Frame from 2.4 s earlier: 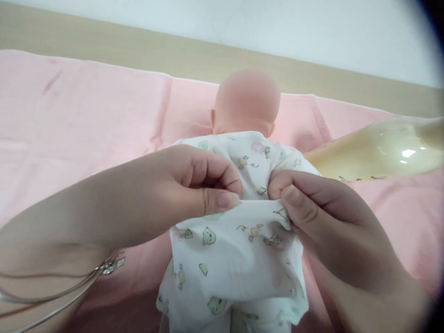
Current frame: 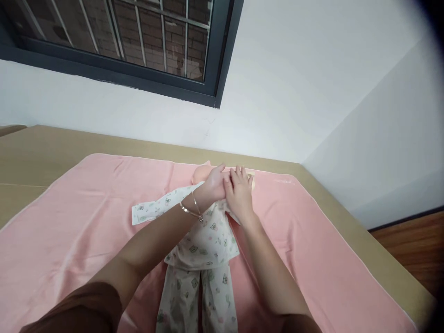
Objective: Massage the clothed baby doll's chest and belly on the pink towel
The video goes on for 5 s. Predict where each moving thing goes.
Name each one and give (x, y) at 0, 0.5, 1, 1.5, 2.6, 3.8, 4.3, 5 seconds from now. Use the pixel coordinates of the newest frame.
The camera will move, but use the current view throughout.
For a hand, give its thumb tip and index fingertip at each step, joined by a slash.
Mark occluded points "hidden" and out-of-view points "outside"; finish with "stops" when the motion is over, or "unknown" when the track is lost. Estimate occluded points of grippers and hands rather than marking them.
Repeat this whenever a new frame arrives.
left hand: (229, 162)/(246, 168) (212, 181)/(232, 175) unknown
right hand: (227, 178)/(231, 169) (215, 186)/(217, 169) (213, 205)/(208, 179) (202, 206)/(197, 195) (213, 189)/(216, 183) (213, 193)/(214, 185) (211, 193)/(213, 185) (209, 195)/(212, 187)

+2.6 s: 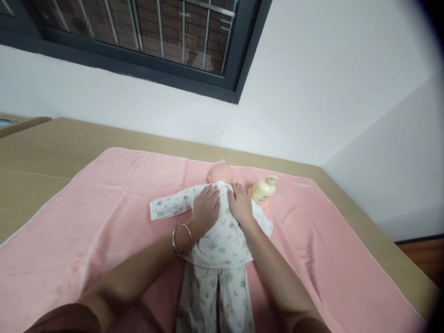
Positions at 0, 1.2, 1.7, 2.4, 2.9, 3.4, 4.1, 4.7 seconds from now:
left hand: (219, 198)/(222, 190) (214, 196)/(216, 184) (212, 192)/(213, 183) (215, 197)/(213, 186) (219, 203)/(216, 190) (214, 193)/(207, 183) (216, 196)/(213, 184) (212, 190)/(209, 182)
right hand: (231, 190)/(232, 183) (230, 193)/(231, 185) (229, 193)/(229, 185) (226, 196)/(229, 187) (227, 193)/(229, 184) (224, 200)/(217, 191) (224, 194)/(228, 183) (219, 206)/(224, 194)

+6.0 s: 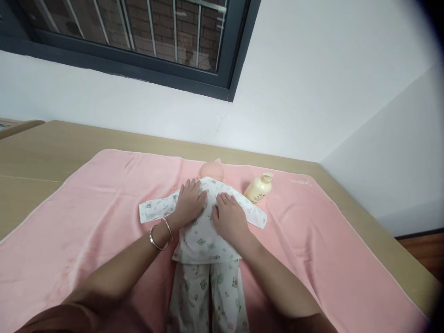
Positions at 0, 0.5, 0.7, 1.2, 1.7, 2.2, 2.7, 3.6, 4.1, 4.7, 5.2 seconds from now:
left hand: (204, 192)/(200, 183) (213, 208)/(212, 193) (204, 193)/(203, 184) (198, 192)/(200, 184) (195, 192)/(199, 184) (196, 182)/(201, 175) (237, 163)/(251, 171) (211, 187)/(227, 189) (203, 187)/(220, 186) (207, 194)/(237, 195) (241, 222)/(257, 212)
right hand: (215, 206)/(216, 195) (225, 192)/(228, 184) (211, 207)/(209, 192) (208, 211)/(209, 192) (207, 208)/(207, 190) (209, 209)/(208, 192) (268, 181)/(268, 163) (253, 182)/(251, 172) (186, 256)/(191, 208) (196, 257)/(211, 206) (227, 237)/(240, 191)

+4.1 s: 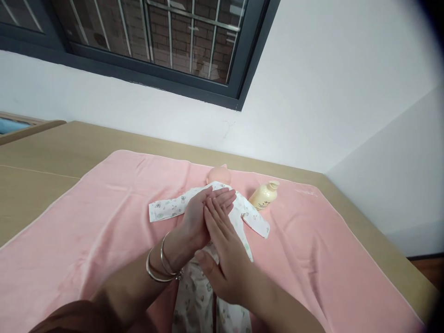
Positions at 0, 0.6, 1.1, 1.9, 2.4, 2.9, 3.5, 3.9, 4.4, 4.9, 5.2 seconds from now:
left hand: (214, 189)/(230, 189) (219, 195)/(247, 198) (251, 223)/(266, 215) (209, 189)/(212, 182) (206, 190)/(211, 184) (211, 195)/(212, 184) (216, 201)/(215, 189) (212, 195)/(211, 187) (214, 196)/(212, 186) (218, 202)/(217, 192) (212, 195)/(211, 186)
right hand: (199, 252)/(205, 207) (209, 253)/(224, 206) (239, 235)/(253, 193) (215, 205)/(213, 192) (216, 202)/(216, 190) (223, 196)/(225, 186) (226, 196)/(228, 188) (220, 205)/(221, 193) (224, 197)/(228, 187) (225, 198)/(227, 188) (220, 207)/(222, 197)

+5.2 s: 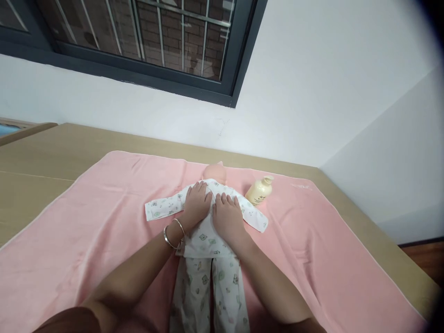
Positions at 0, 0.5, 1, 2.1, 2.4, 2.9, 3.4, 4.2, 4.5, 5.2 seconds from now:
left hand: (208, 192)/(207, 184) (212, 198)/(214, 192) (209, 194)/(207, 184) (213, 199)/(211, 190) (212, 201)/(210, 192) (212, 197)/(210, 187) (209, 199)/(210, 198) (211, 194)/(209, 184) (212, 194)/(211, 186) (211, 197)/(210, 194)
right hand: (216, 204)/(218, 194) (221, 192)/(224, 184) (216, 199)/(216, 190) (220, 194)/(221, 184) (221, 197)/(221, 189) (221, 198)/(220, 194) (221, 201)/(221, 200) (220, 196)/(223, 185) (220, 195)/(223, 185) (218, 199)/(221, 191)

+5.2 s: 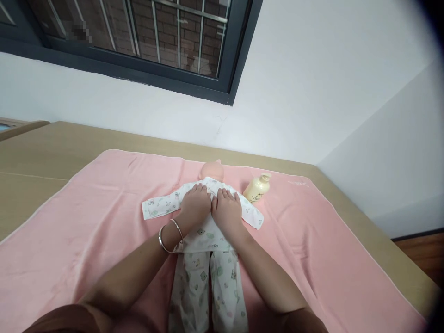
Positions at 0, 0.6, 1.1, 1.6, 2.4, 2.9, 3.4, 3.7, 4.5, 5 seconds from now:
left hand: (208, 195)/(208, 192) (210, 201)/(209, 191) (206, 190)/(205, 182) (206, 190)/(206, 182) (209, 197)/(208, 194) (211, 197)/(207, 187) (209, 194)/(205, 183) (208, 193)/(206, 183) (203, 191)/(200, 179) (212, 176)/(214, 168)
right hand: (216, 197)/(218, 189) (220, 192)/(222, 182) (215, 198)/(216, 189) (216, 195)/(217, 183) (217, 195)/(218, 185) (216, 193)/(220, 182) (213, 199)/(217, 190) (219, 190)/(222, 181) (213, 195)/(211, 185) (244, 181)/(246, 167)

